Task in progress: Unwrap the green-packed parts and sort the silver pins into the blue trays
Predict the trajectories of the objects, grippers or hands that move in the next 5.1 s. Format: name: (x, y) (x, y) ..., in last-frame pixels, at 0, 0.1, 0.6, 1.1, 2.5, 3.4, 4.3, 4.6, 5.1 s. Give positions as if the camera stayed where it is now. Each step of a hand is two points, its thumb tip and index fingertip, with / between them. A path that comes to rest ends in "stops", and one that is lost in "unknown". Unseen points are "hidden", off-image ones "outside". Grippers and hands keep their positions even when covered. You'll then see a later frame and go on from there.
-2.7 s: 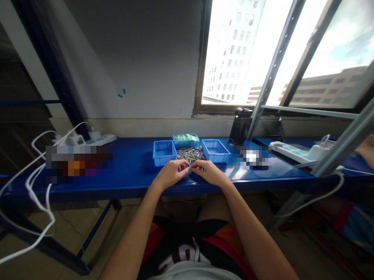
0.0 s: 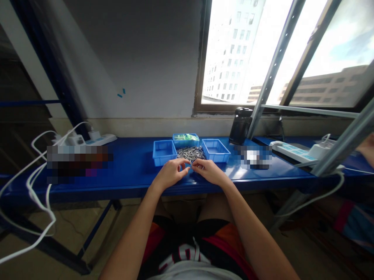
left hand: (189, 169)/(191, 165) (190, 169)/(191, 165) (188, 170)/(187, 172) (187, 166)/(187, 167) stops
right hand: (193, 168)/(192, 170) (193, 169)/(192, 170) (194, 166)/(194, 167) (193, 166)/(193, 167) (193, 165)/(192, 163) (194, 164)/(195, 167) (198, 164)/(197, 165) stops

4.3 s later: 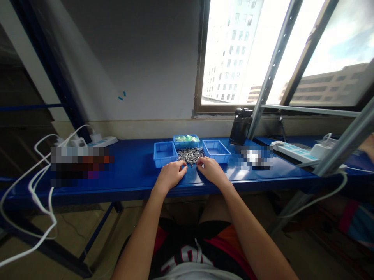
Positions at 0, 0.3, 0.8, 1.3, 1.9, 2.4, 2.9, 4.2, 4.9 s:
small silver pin: hidden hidden hidden (199, 162) (198, 161) (191, 166) stops
right hand: (199, 165)/(197, 166) (199, 165)/(198, 166) (201, 165)/(198, 165) (202, 165)/(199, 164) (201, 165)/(198, 163) (196, 169)/(194, 168) (194, 169)/(193, 168) (194, 169)/(191, 171) (195, 167)/(192, 167)

